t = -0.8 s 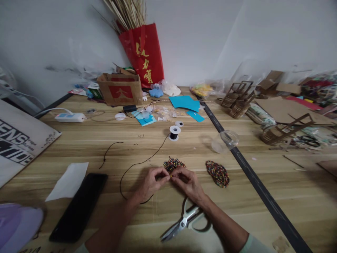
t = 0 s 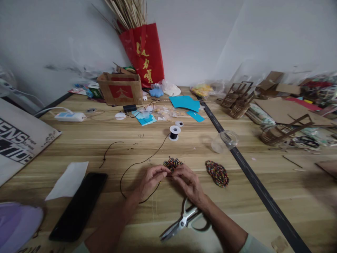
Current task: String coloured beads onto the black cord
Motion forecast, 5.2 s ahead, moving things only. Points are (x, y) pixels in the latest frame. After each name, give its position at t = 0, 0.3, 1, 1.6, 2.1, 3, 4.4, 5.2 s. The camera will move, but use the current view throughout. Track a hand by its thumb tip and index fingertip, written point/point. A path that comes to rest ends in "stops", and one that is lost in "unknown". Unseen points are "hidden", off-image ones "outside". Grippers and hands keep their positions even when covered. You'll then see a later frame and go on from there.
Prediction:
left hand: (167, 173)/(171, 174) (170, 178)/(169, 180) (167, 170)/(164, 173) (168, 175)/(166, 177) (168, 176)/(168, 179) (168, 176)/(168, 179) (169, 177)/(168, 180) (170, 177)/(170, 178)

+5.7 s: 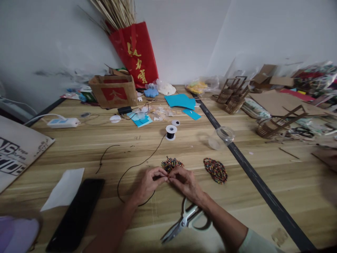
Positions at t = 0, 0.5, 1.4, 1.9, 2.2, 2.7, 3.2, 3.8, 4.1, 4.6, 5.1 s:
left hand: (168, 178)/(167, 177) (161, 173)/(166, 172) (164, 173)/(163, 175) stops
right hand: (169, 179)/(169, 180) (173, 178)/(171, 180) (171, 176)/(167, 176) (168, 176)/(164, 176) (169, 176)/(167, 178) (168, 177)/(163, 177) (169, 176)/(166, 177) (172, 174)/(171, 175) (171, 175)/(168, 176) (172, 175)/(171, 176) (176, 175)/(175, 178)

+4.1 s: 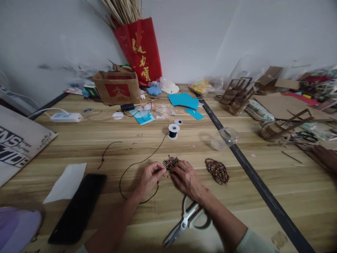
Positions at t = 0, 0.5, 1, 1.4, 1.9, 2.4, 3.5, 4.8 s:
left hand: (167, 170)/(164, 172) (166, 170)/(164, 173) (166, 171)/(164, 172) (166, 170)/(164, 173) (171, 183)/(175, 185) (170, 178)/(170, 181) stops
right hand: (172, 173)/(170, 174) (174, 174)/(172, 175) (178, 174)/(176, 177) (176, 176)/(176, 178) (178, 171)/(176, 173) (177, 173)/(176, 173) (172, 177)/(172, 177) (171, 178)/(172, 178)

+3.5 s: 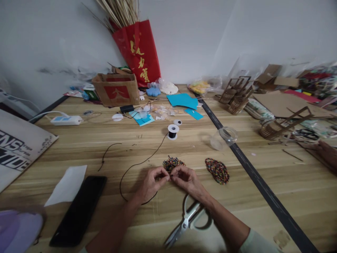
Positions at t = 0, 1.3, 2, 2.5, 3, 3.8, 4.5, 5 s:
right hand: (171, 178)/(172, 178) (171, 178)/(172, 178) (171, 179)/(172, 178) (171, 178)/(172, 178) (172, 177)/(172, 179) (172, 178)/(171, 180) (184, 172)/(182, 173) (184, 174)/(181, 177)

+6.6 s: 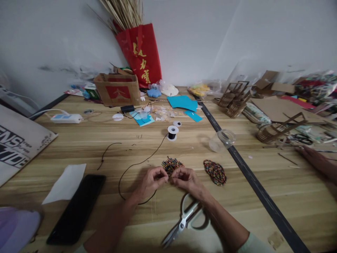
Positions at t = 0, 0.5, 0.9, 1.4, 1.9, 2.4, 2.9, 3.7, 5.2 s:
right hand: (171, 181)/(173, 181) (172, 178)/(172, 177) (171, 179)/(171, 179) (171, 179)/(171, 179) (171, 180)/(171, 179) (171, 180)/(172, 180) (171, 181)/(172, 180) (171, 178)/(172, 181) (181, 165)/(183, 168)

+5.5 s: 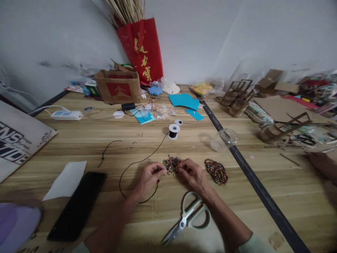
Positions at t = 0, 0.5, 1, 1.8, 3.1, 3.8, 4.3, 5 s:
left hand: (167, 171)/(165, 172) (167, 171)/(164, 172) (167, 171)/(164, 173) (166, 171)/(164, 172) (167, 174)/(169, 178) (174, 182)/(169, 183) stops
right hand: (180, 170)/(179, 170) (178, 175)/(177, 174) (181, 172)/(178, 172) (182, 174)/(180, 174) (173, 180)/(174, 180) (173, 178)/(176, 178) (171, 184)/(174, 181) (172, 184)/(174, 182)

